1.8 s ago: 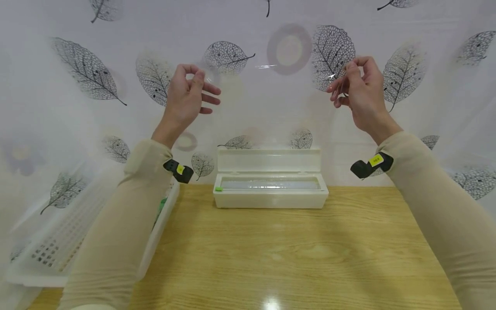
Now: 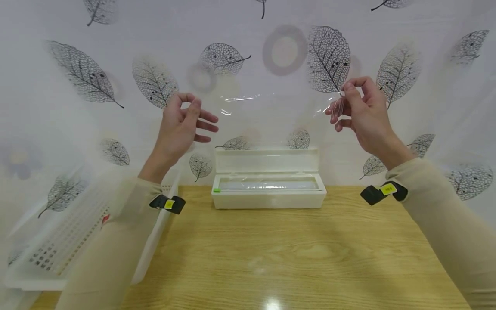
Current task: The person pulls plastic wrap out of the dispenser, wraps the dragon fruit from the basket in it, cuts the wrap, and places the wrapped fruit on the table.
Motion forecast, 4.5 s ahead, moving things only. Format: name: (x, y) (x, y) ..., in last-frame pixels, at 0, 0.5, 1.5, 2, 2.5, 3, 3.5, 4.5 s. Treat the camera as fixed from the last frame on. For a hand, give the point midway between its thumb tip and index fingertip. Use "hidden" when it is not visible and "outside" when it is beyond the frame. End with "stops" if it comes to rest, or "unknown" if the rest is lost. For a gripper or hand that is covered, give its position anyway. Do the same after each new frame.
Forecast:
clear plastic wrap sheet: (270, 138) (270, 146) (272, 164) (272, 176) (273, 189) (274, 201) (275, 212) (276, 228)
left hand: (199, 101) (204, 112) (211, 142) (215, 168) (216, 189) (222, 206) (214, 212) (221, 246)
right hand: (343, 87) (340, 98) (339, 127) (339, 149) (339, 170) (339, 182) (343, 196) (342, 234)

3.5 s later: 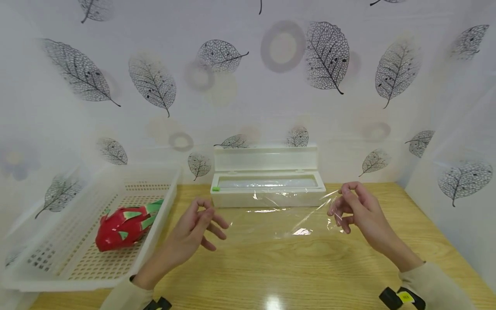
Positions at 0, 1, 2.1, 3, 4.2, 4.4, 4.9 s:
clear plastic wrap sheet: (274, 210) (274, 227) (274, 238) (273, 243) stops
left hand: (213, 211) (219, 245) (222, 284) (216, 302) (210, 292) (220, 287) (214, 290)
right hand: (342, 194) (342, 232) (344, 264) (337, 305) (349, 307) (347, 304) (347, 302)

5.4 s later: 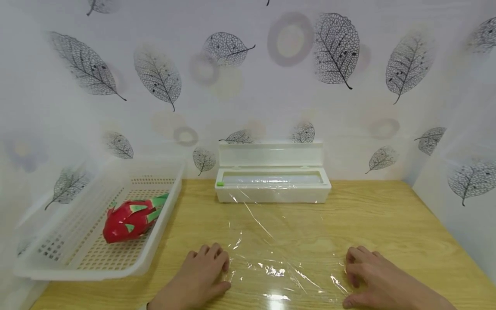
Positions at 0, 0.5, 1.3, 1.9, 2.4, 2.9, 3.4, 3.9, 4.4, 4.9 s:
red and green dragon fruit: (133, 219) (133, 219) (133, 219) (133, 219) (133, 219) (133, 219) (133, 219) (136, 212) (136, 206) (136, 205)
left hand: (228, 281) (229, 282) (220, 245) (218, 197) (202, 190) (171, 190) (152, 214) (141, 206) stops
right hand: (350, 298) (357, 300) (322, 260) stops

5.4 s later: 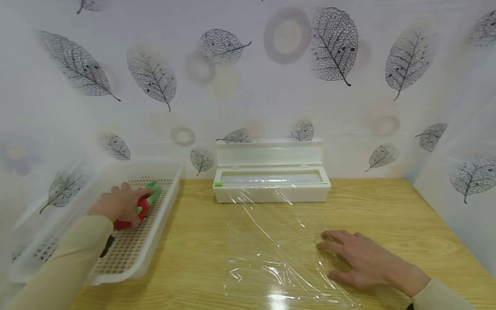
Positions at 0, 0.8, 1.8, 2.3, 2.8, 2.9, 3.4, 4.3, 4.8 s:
red and green dragon fruit: (133, 206) (133, 189) (135, 182) (141, 174) (146, 176) (147, 175) (149, 176) (174, 185) (186, 190)
left hand: (142, 208) (143, 196) (139, 191) (142, 183) (148, 186) (148, 185) (152, 188) (175, 197) (188, 203)

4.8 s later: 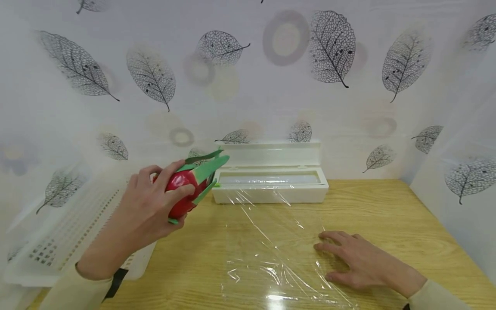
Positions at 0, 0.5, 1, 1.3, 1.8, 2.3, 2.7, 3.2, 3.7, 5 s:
red and green dragon fruit: (185, 189) (197, 194) (212, 201) (222, 205) (233, 211) (242, 215) (254, 216) (270, 215) (280, 221) (280, 225)
left hand: (187, 203) (197, 210) (211, 217) (220, 221) (231, 228) (237, 231) (252, 232) (268, 232) (278, 238) (283, 239)

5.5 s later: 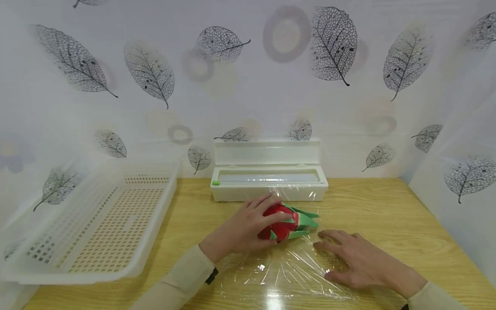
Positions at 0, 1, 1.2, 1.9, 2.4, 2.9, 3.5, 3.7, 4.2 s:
left hand: (284, 232) (262, 223) (244, 241) (229, 287) (228, 265) (232, 258) (229, 269) (231, 264) (233, 266)
right hand: (318, 262) (320, 261) (321, 262) (325, 260) (324, 277) (334, 280) (338, 280) (336, 280) (332, 277)

